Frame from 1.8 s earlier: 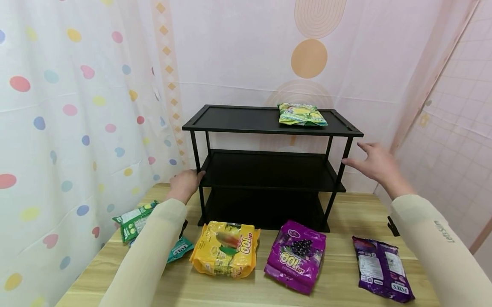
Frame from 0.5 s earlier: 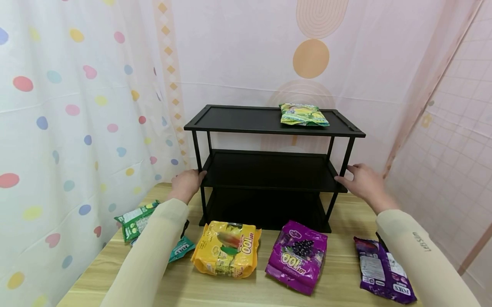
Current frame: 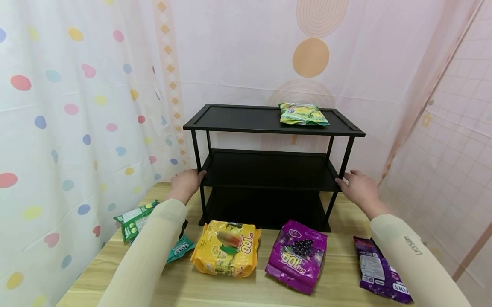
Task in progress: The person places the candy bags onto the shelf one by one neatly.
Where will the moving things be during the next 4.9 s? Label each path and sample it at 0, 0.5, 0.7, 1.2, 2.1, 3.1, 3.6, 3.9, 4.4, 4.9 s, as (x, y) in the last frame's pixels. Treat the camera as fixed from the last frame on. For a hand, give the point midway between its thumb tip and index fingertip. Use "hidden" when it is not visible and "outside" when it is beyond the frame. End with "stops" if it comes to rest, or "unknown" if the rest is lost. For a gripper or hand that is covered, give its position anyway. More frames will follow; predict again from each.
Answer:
left hand: (190, 177) (191, 171) (191, 169) (182, 170) (157, 176) (150, 211) (159, 218) (164, 227) (161, 229) (167, 226)

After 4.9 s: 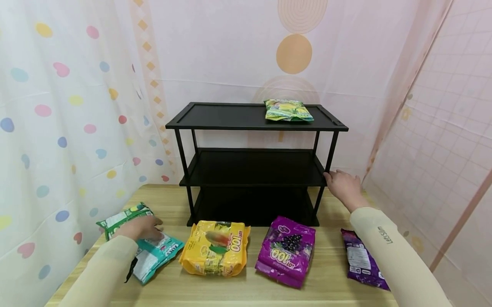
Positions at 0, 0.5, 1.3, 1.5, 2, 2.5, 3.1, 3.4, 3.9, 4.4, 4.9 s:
teal Fox's mint candy bag: (153, 253) (153, 254) (151, 254) (151, 254) (149, 255) (149, 245) (150, 235) (149, 229) (147, 222) (146, 219) (150, 218)

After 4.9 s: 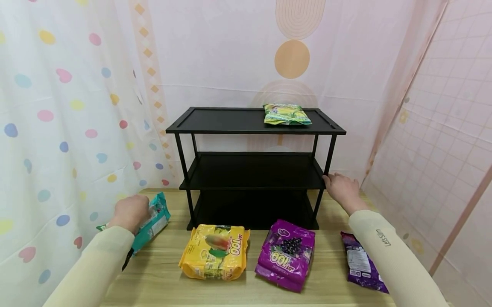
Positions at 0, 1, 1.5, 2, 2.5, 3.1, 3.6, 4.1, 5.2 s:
teal Fox's mint candy bag: (150, 222) (157, 227) (165, 228) (169, 230) (167, 238) stops
left hand: (136, 213) (154, 221) (162, 226) (164, 231) (165, 231) (148, 225) (143, 227) (145, 229) unknown

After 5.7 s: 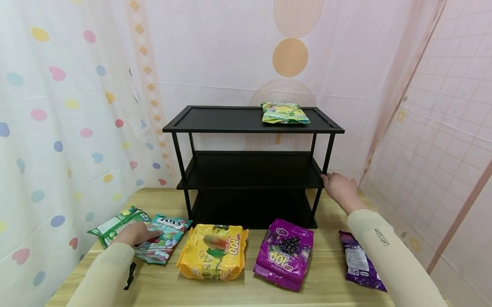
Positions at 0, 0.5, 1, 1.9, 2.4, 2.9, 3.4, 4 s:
teal Fox's mint candy bag: (161, 238) (161, 239) (160, 238) (160, 237) (159, 234) (158, 229) (155, 221) (149, 208)
left hand: (144, 234) (143, 235) (141, 233) (142, 228) (141, 221) (141, 217) (131, 217) (127, 201)

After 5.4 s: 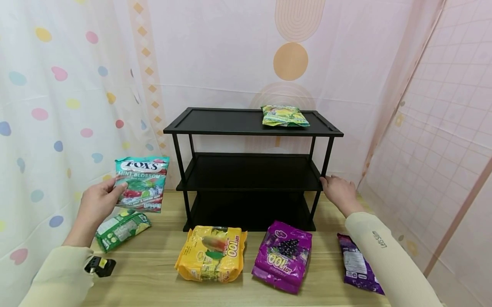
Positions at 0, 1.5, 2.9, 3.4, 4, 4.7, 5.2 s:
teal Fox's mint candy bag: (141, 183) (157, 159) (196, 142) (212, 133) (222, 124) (226, 117) (224, 110)
left hand: (116, 180) (133, 157) (171, 139) (185, 128) (196, 121) (200, 110) (194, 113)

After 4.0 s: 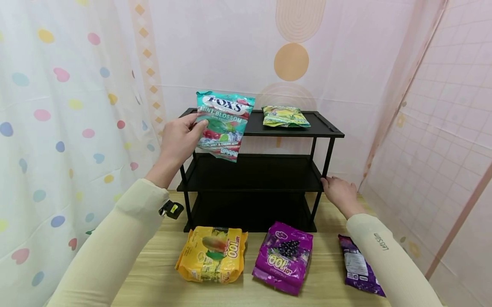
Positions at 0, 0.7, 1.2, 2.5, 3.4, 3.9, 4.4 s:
teal Fox's mint candy bag: (223, 125) (226, 117) (225, 111) (227, 122) stops
left hand: (197, 121) (201, 111) (195, 114) (201, 109) (216, 115) (220, 123) (217, 132)

